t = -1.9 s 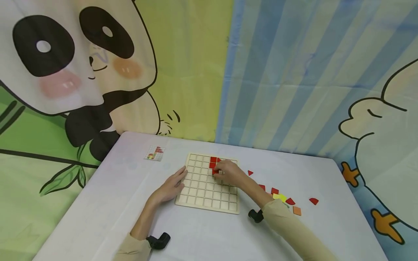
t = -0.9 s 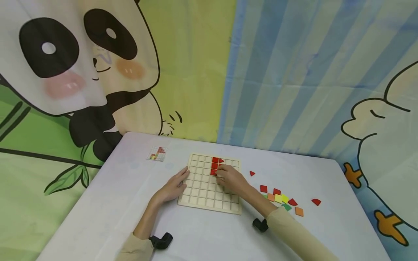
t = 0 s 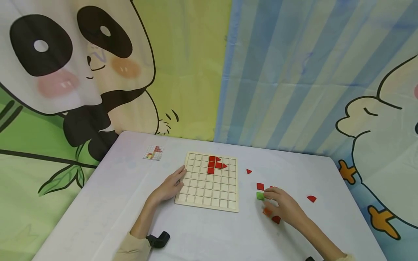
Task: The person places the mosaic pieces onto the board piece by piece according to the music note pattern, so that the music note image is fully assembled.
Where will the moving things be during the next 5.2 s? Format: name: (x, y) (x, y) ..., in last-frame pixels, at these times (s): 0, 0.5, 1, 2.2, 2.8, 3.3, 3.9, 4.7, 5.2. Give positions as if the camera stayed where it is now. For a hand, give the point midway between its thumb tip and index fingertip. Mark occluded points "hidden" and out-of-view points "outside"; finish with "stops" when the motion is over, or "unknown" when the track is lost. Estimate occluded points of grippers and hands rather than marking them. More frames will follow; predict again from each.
red square tile: (273, 189) (273, 189) (273, 187) (224, 174) (217, 172) stops
right hand: (263, 200) (273, 192) (271, 193) (222, 177) (215, 176) (217, 176) (244, 197) (259, 189) (259, 190)

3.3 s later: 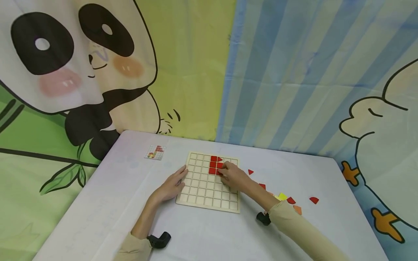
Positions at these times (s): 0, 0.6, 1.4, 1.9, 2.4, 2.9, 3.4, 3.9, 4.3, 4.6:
red square tile: (263, 186) (263, 186) (262, 187) (261, 186) (261, 186) (245, 183) (227, 175) stops
right hand: (218, 176) (246, 198) (261, 190) (261, 191) (259, 189) (244, 186) (226, 177) stops

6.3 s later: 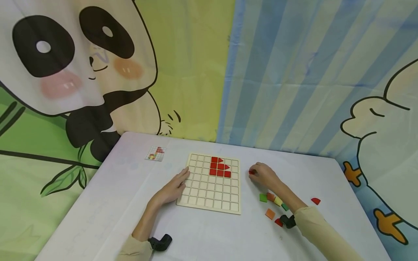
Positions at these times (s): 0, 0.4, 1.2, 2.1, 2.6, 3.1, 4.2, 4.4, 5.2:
small red triangle tile: (251, 172) (237, 175) (234, 174) stops
right hand: (247, 176) (233, 179) (231, 177) (240, 186) (271, 202) (273, 206) (269, 203) stops

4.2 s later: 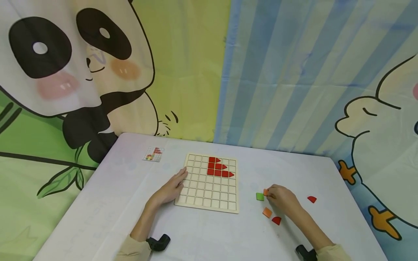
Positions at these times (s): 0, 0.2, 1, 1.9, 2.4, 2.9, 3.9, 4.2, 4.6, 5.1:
orange square tile: (266, 192) (266, 192) (266, 192) (227, 180) (209, 180) stops
right hand: (266, 201) (266, 201) (267, 200) (225, 184) (211, 184) (211, 183) (281, 208) (286, 211) (282, 210) (256, 202)

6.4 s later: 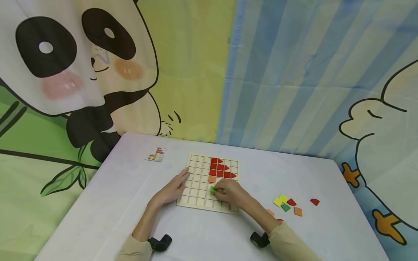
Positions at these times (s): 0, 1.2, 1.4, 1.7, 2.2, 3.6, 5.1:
orange square tile: (298, 212) (298, 212) (298, 212) (298, 212) (298, 212) (297, 211) (253, 200)
right hand: (214, 193) (208, 193) (209, 192) (210, 190) (212, 193) (297, 218) (251, 206)

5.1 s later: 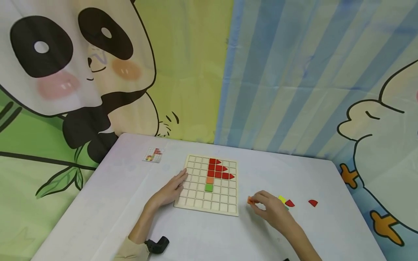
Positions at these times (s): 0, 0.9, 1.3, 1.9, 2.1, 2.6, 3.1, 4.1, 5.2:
orange square tile: (251, 201) (207, 197) stops
red quarter-circle tile: (290, 203) (290, 203) (290, 203) (290, 203) (290, 203) (290, 203) (290, 203) (289, 201) (231, 208)
right hand: (249, 207) (205, 201) (205, 199) (207, 203) (208, 207) (246, 225) (287, 209) (285, 205) (228, 212)

